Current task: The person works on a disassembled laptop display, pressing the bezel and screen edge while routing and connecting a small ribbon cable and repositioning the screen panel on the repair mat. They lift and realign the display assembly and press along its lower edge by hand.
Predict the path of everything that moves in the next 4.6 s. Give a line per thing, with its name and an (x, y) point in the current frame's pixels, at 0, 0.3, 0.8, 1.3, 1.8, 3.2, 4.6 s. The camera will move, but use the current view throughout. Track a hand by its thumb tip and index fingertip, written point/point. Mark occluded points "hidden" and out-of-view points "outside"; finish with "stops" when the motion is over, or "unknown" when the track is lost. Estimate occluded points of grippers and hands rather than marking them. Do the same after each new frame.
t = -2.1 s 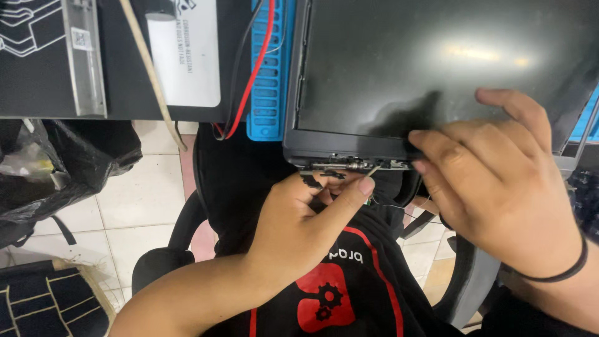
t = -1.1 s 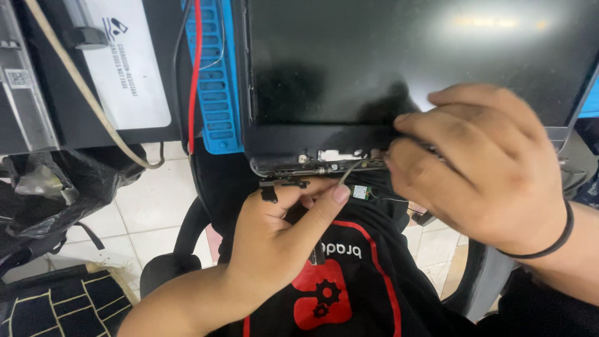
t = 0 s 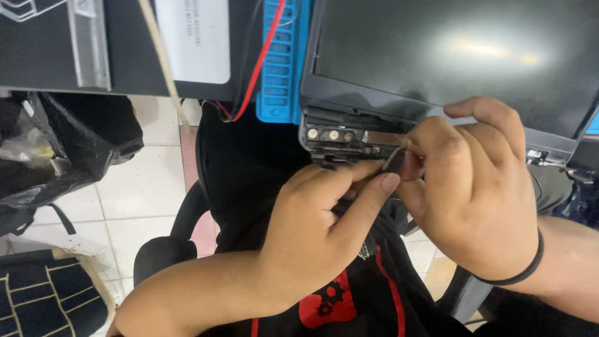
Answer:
thin display ribbon cable with connector: (391, 160) (394, 156) (396, 160) (396, 162) (391, 169) (413, 188) (379, 193)
left hand: (393, 186)/(391, 175) (388, 176)/(389, 165) (389, 178)/(389, 171) (388, 182)/(388, 169) (388, 194)/(389, 176) (391, 169)/(399, 154) (384, 172)/(386, 171)
right hand: (416, 143)/(418, 131) (417, 148)/(428, 143) (416, 150)/(432, 141) (414, 157)/(433, 142) (429, 171)/(428, 149) (413, 163)/(416, 147) (427, 152)/(441, 145)

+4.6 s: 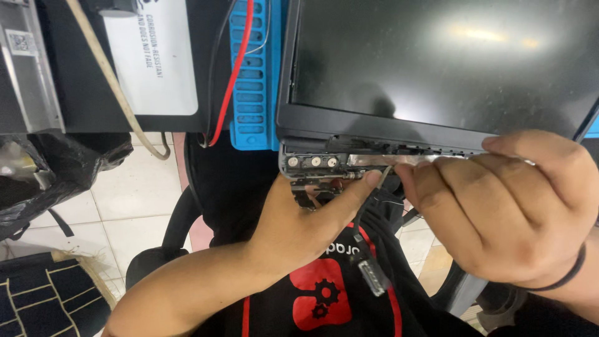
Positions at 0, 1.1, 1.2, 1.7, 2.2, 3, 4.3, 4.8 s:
laptop display assembly with black bezel: (435, 75) (438, 71) (438, 69) (445, 65) (446, 60) (447, 72) (435, 82) (443, 82)
thin display ribbon cable with connector: (367, 206) (366, 175) (361, 179) (394, 202) (397, 202) (392, 169) (374, 165) (371, 164)
left hand: (372, 184)/(374, 183) (368, 204)/(315, 182) (363, 198)/(301, 157) (385, 243)/(389, 217) (432, 254)/(406, 245) (367, 219)/(373, 169) (338, 213)/(334, 197) (342, 187)/(355, 154)
right hand: (415, 167)/(429, 159) (411, 168)/(435, 168) (413, 169)/(436, 167) (415, 164)/(440, 165) (415, 156)/(443, 163) (452, 196)/(476, 179) (395, 233)/(423, 218) (370, 223)/(398, 201)

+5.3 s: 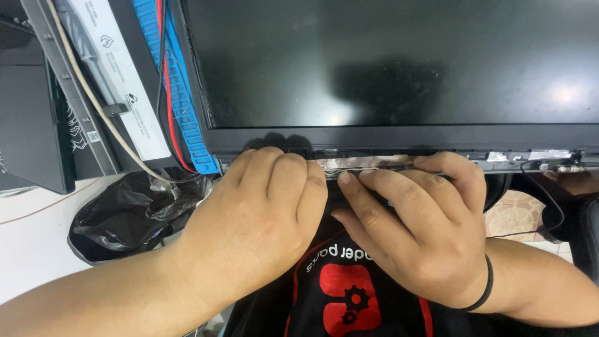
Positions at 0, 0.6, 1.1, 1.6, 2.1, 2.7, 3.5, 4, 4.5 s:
laptop display assembly with black bezel: (393, 75) (394, 73) (394, 73) (396, 72) (396, 72) (394, 73) (395, 72) (397, 71) (377, 75)
thin display ribbon cable with connector: (332, 172) (333, 171) (332, 171) (333, 171) (329, 171) (331, 171) (331, 171) (327, 171) (313, 173)
left hand: (304, 197)/(311, 163) (300, 197)/(310, 166) (297, 193)/(306, 166) (296, 198)/(305, 167) (291, 212)/(305, 172) (300, 191)/(305, 165) (299, 194)/(307, 167) (293, 201)/(303, 165) (282, 210)/(292, 187)
right hand: (342, 204)/(347, 179) (344, 203)/(348, 179) (343, 200)/(349, 178) (342, 201)/(348, 176) (340, 205)/(346, 178) (341, 204)/(346, 177) (342, 197)/(345, 176) (342, 201)/(345, 178) (393, 184)/(390, 147)

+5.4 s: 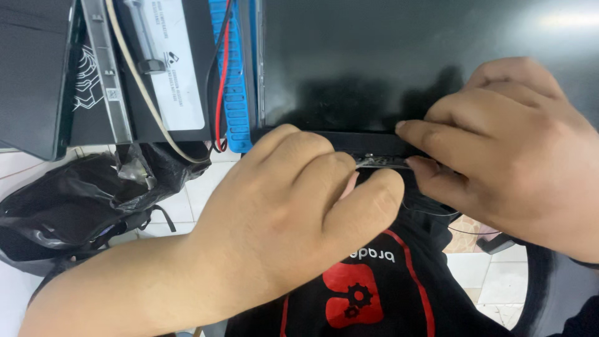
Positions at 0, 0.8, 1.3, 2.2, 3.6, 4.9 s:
laptop display assembly with black bezel: (421, 75) (415, 75) (413, 76) (410, 79) (413, 72) (438, 90)
thin display ribbon cable with connector: (362, 163) (347, 161) (347, 161) (295, 168) (277, 165) (252, 172)
left hand: (354, 183)/(382, 174) (312, 158)/(295, 123) (241, 171)/(228, 135) (276, 178)/(278, 135) (271, 155)/(271, 131) (242, 176)/(236, 138)
right hand: (415, 167)/(407, 133) (404, 168)/(401, 136) (428, 169)/(413, 139) (420, 172)/(412, 138) (428, 172)/(411, 140) outside

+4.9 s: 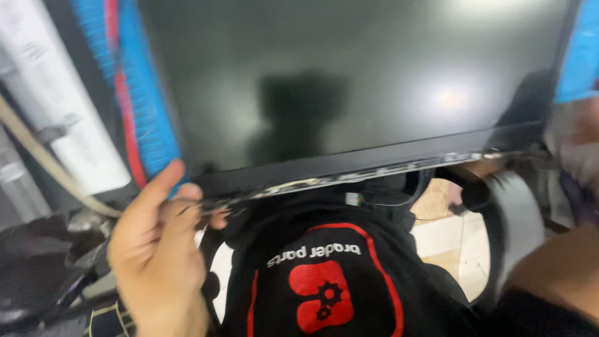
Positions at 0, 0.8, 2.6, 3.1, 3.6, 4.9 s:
laptop display assembly with black bezel: (360, 89) (321, 87) (366, 42) (369, 40) (369, 38) (359, 71)
thin display ribbon cable with connector: (192, 206) (163, 212) (219, 182) (232, 179) (228, 184) (228, 184)
left hand: (189, 208)/(174, 171) (154, 208)/(150, 187) (204, 168)/(196, 155) (227, 165)/(206, 140) (200, 187)/(200, 157) (200, 117)/(185, 80)
right hand: (553, 118)/(557, 95) (510, 168)/(521, 133) outside outside outside (224, 20)/(182, 25)

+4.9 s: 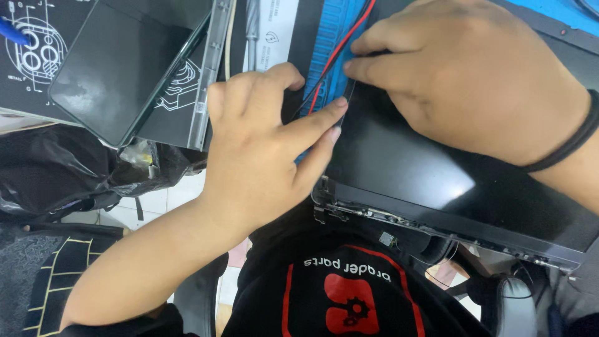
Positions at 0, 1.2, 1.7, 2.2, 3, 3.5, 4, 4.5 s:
laptop display assembly with black bezel: (463, 154) hidden hidden (358, 85) (461, 131) (451, 130) (446, 129) (439, 128)
left hand: (333, 134)/(344, 106) (267, 174)/(256, 161) (192, 214)/(195, 214) (241, 199)/(237, 198) (357, 196)/(365, 178) (377, 195)/(386, 181) (364, 193)/(375, 181) (314, 180)/(293, 171)

